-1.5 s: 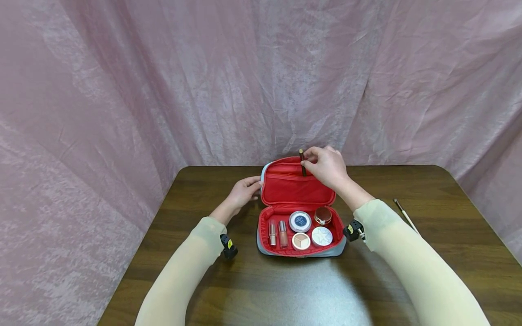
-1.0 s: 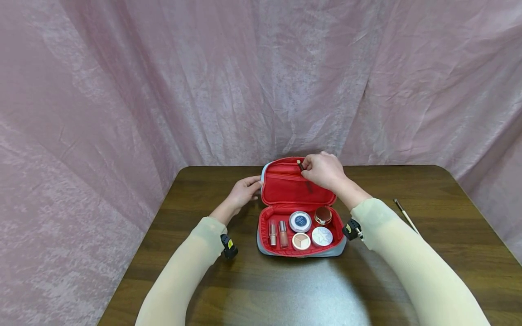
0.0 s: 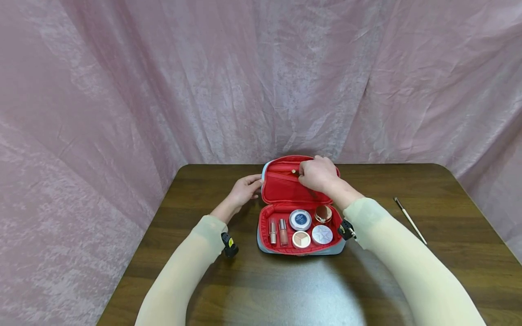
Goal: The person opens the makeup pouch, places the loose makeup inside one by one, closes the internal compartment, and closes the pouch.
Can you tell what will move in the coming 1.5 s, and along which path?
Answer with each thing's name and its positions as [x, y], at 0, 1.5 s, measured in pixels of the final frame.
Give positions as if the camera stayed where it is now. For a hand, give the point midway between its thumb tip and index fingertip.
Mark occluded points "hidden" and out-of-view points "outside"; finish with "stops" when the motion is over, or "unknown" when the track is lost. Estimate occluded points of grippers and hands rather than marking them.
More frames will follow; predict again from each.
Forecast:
dark-handled makeup brush: [304, 180] [297, 194]

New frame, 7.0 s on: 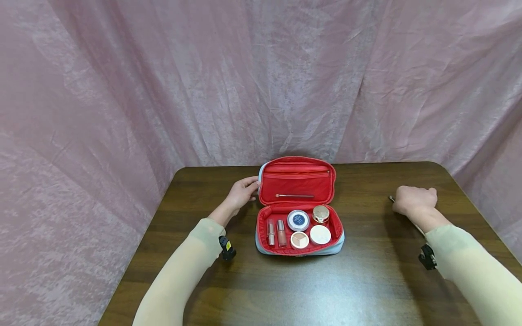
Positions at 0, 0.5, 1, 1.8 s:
thin cream-handled makeup brush: [409, 219] [400, 201] [386, 182] hidden
right hand: [396, 206] [390, 190] [380, 170] unknown

